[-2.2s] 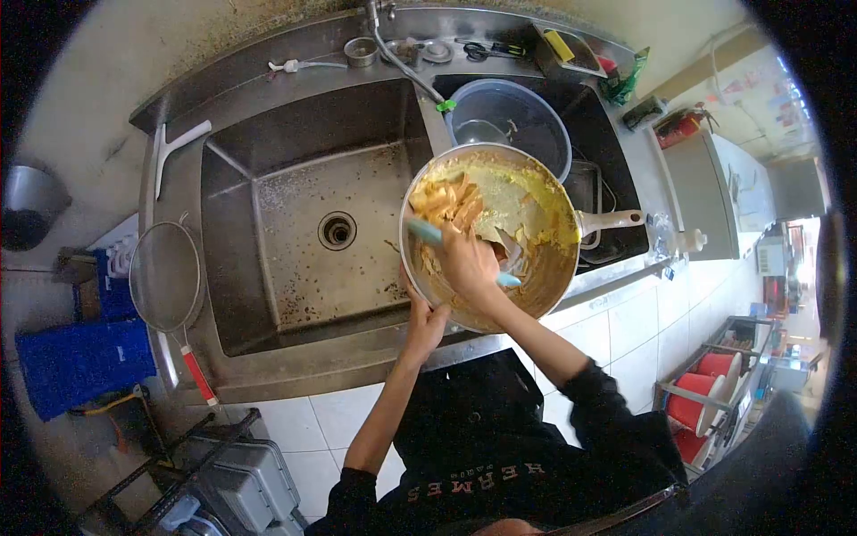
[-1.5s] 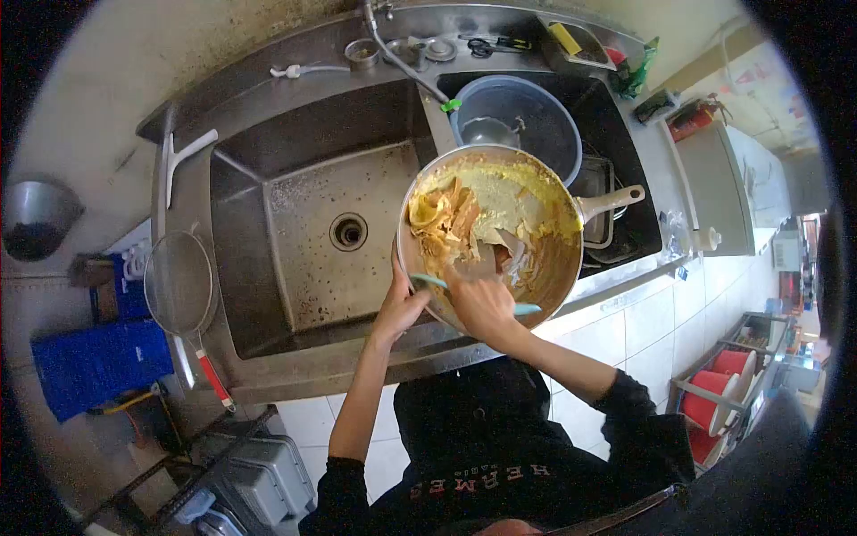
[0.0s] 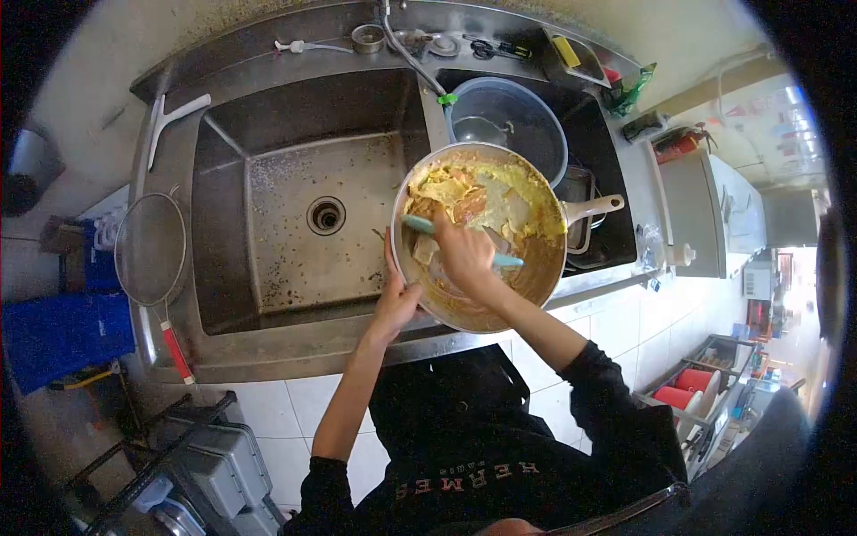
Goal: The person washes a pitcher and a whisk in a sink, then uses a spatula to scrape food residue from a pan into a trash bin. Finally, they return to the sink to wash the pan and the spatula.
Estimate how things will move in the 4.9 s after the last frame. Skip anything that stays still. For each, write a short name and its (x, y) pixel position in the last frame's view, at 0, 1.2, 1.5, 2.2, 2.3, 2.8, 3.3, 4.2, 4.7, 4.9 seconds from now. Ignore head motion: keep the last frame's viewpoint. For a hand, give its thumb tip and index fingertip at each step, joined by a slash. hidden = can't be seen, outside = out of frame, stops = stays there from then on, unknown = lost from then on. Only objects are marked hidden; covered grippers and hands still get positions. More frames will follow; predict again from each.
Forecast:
beige frying pan: (479, 237) (461, 263) (470, 275) (470, 303) (469, 301) (464, 295) (467, 291) (478, 292) stops
light blue silicone spatula: (459, 244) (464, 253) (489, 217) (491, 343) (480, 349) (451, 318) (443, 319) (452, 278) (455, 308) (454, 300)
left hand: (417, 280)/(386, 237) (431, 318)/(387, 285) (438, 332)/(393, 307) (423, 354)/(380, 334) (408, 339)/(374, 311) (407, 343)/(373, 292) (404, 338)/(377, 285) (411, 335)/(383, 288) (420, 344)/(387, 298) (421, 346)/(386, 300)
right hand: (444, 246)/(444, 232) (443, 229)/(440, 223) (466, 234)/(468, 211) (464, 334)/(459, 322) (452, 341)/(446, 329) (420, 323)/(431, 308) (412, 311)/(426, 301) (430, 278)/(438, 265) (437, 296)/(443, 284) (430, 310)/(438, 297)

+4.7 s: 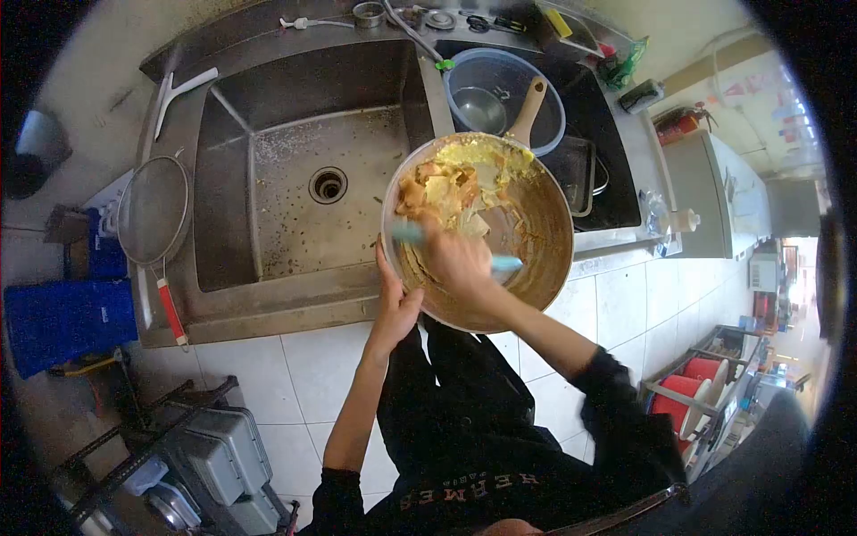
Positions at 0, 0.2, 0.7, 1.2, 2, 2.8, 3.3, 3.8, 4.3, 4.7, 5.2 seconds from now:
beige frying pan: (478, 233) (477, 232) (476, 231) (469, 233) (476, 237) (471, 241) (468, 250) (476, 247) (484, 240) (484, 232) (492, 226)
light blue silicone spatula: (454, 248) (452, 237) (473, 284) (457, 251) (474, 219) (472, 199) (473, 271) (451, 253) (451, 263) (463, 281) (463, 250)
left hand: (417, 286)/(382, 237) (418, 288)/(381, 238) (417, 285)/(380, 235) (422, 292)/(372, 231) (429, 296)/(383, 255) (399, 265)/(374, 228) (411, 296)/(370, 257) (403, 283)/(378, 227) (421, 295)/(388, 243) (414, 278)/(388, 234) (415, 124)/(376, 110)
right hand: (435, 236)/(440, 222) (427, 248)/(435, 235) (440, 281)/(445, 257) (432, 270)/(436, 246) (459, 205)/(471, 192) (454, 199)/(456, 187) (439, 263)/(445, 239) (425, 250)/(435, 241) (421, 243)/(437, 233) (433, 265)/(443, 256) (442, 239)/(447, 215)

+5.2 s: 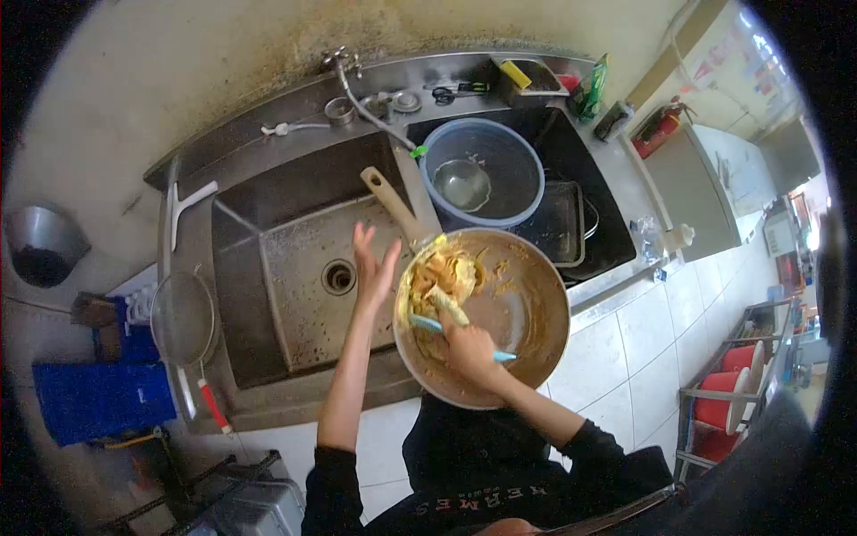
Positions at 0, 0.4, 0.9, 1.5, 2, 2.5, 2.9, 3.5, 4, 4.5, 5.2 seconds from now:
beige frying pan: (482, 318) (457, 296) (444, 296) (442, 298) (443, 299) (451, 296) (451, 295) (439, 289) (431, 283) (425, 280) (425, 278)
light blue silicone spatula: (462, 340) (485, 320) (435, 333) (482, 329) (445, 324) (460, 269) (445, 317) (457, 323) (467, 269) (442, 283) (457, 285)
left hand: (398, 242)/(364, 228) (344, 193)/(354, 215) (326, 201)/(341, 215) (339, 216)/(353, 229) (351, 213)/(358, 226) (351, 215)/(360, 230) (346, 223)/(357, 236) (345, 225)/(356, 241) (347, 221)/(359, 234) stops
right hand: (442, 334)/(443, 311) (461, 327)/(459, 314) (416, 329)/(410, 316) (463, 329)/(457, 315) (418, 303)/(417, 297) (434, 256)/(439, 247) (423, 310)/(420, 305) (430, 300)/(426, 294) (448, 271)/(444, 268) (425, 275)/(419, 268) (434, 280)/(433, 280)

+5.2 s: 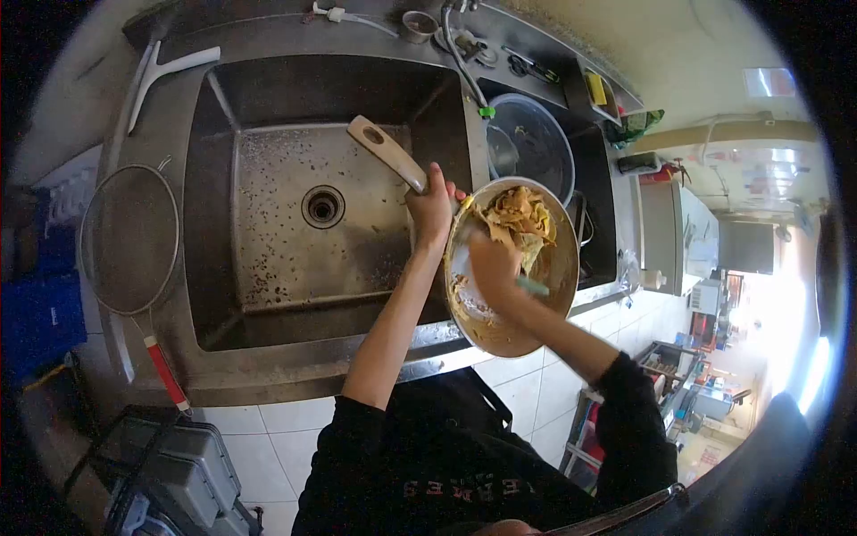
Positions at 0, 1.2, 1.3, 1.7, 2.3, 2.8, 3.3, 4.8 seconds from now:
beige frying pan: (512, 267) (520, 258) (519, 259) (521, 259) (530, 260) stops
light blue silicone spatula: (508, 272) (516, 314) (505, 292) (503, 302) (503, 261) (507, 282) (509, 267) (519, 284)
left hand: (435, 160)/(442, 181) (468, 131)/(463, 152) (464, 132)/(461, 154) (456, 140)/(456, 162) (448, 161)/(451, 183) (444, 181)/(448, 198) (438, 190)/(444, 203) (435, 180)/(440, 201)
right hand: (482, 258)/(481, 257) (496, 303)/(495, 296) (492, 292)/(492, 284) (487, 288)/(484, 275) (486, 256)/(491, 242) (492, 255)/(502, 253) (495, 241)/(505, 238) (496, 266)/(507, 260)

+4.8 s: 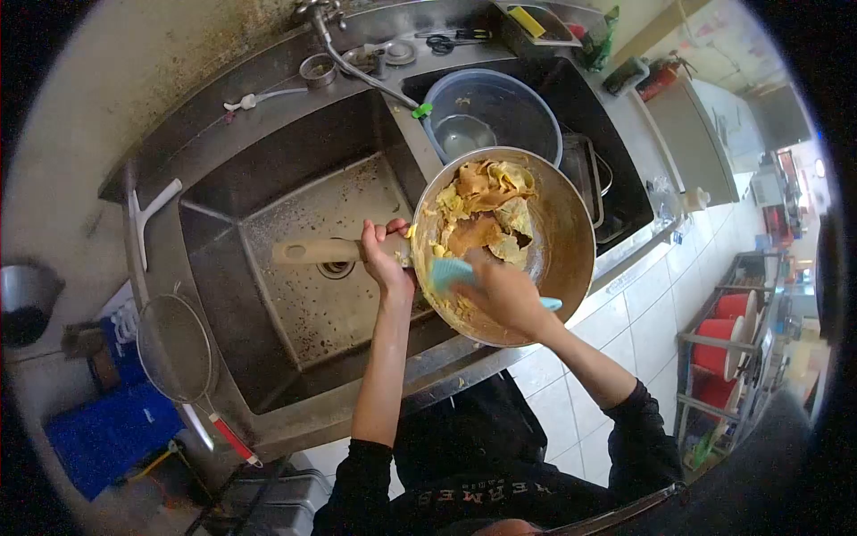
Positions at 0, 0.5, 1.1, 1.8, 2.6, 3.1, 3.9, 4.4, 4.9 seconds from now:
beige frying pan: (502, 247) (498, 249) (495, 250) (490, 255) (489, 255) (496, 253) (489, 259) (494, 254) (496, 253)
light blue silicone spatula: (490, 288) (458, 239) (502, 321) (479, 294) (482, 320) (466, 266) (481, 311) (463, 277) (464, 258)
left hand: (363, 219)/(379, 236) (341, 237)/(364, 225) (339, 228)/(367, 241) (348, 170)/(364, 192) (345, 174)/(362, 194) (341, 196)/(361, 215) (334, 197)/(356, 213) (335, 212)/(356, 227) (333, 240)/(359, 251)
right hand: (454, 279)/(471, 265) (417, 249)/(438, 226) (468, 321)/(482, 305) (455, 296)/(456, 287) (450, 305)/(452, 299) (442, 258)/(452, 256) (456, 308)/(461, 301) (430, 261)/(450, 253) (432, 257)/(452, 243)

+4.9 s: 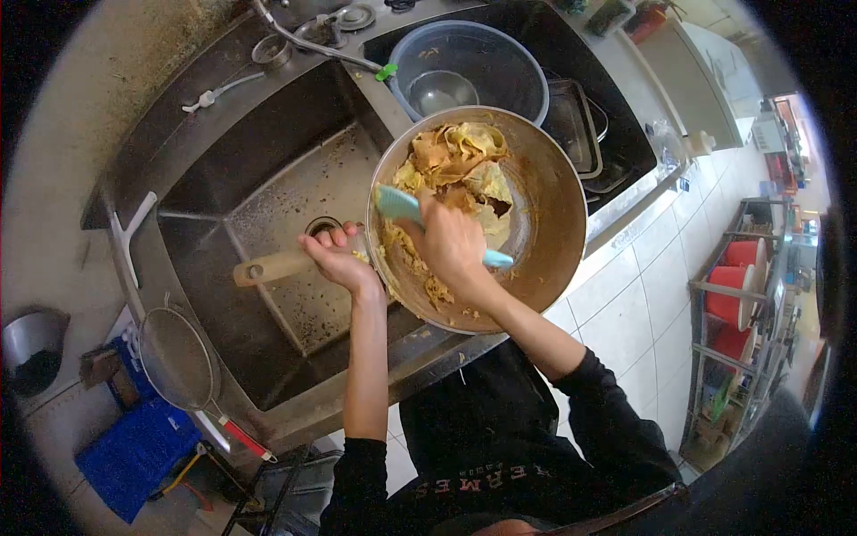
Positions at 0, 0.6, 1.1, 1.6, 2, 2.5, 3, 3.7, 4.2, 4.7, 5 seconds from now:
beige frying pan: (477, 220) (478, 220) (473, 222) (472, 219) (475, 224) (474, 227) (469, 230) (472, 229) (458, 242) (449, 249) (457, 245)
light blue silicone spatula: (441, 229) (451, 265) (446, 263) (451, 295) (436, 251) (441, 270) (451, 266) (450, 206) (439, 181) (515, 308) (441, 230)
left hand: (296, 232)/(325, 238) (295, 234)/(324, 237) (291, 226)/(319, 232) (291, 232)/(319, 237) (296, 256)/(327, 259) (298, 258)/(327, 262) (296, 263)/(325, 263) (305, 278)/(336, 282) (294, 253)/(314, 264) (296, 240)/(315, 249) (303, 258)/(323, 271)
right hand: (405, 232)/(426, 214) (413, 259)/(431, 253) (414, 270)/(429, 261) (419, 279)/(428, 268) (402, 245)/(426, 228) (411, 261)/(437, 250) (420, 252)/(431, 239) (422, 198)/(438, 184) (421, 193)/(416, 181) (496, 308)/(490, 298) (417, 220)/(419, 197)

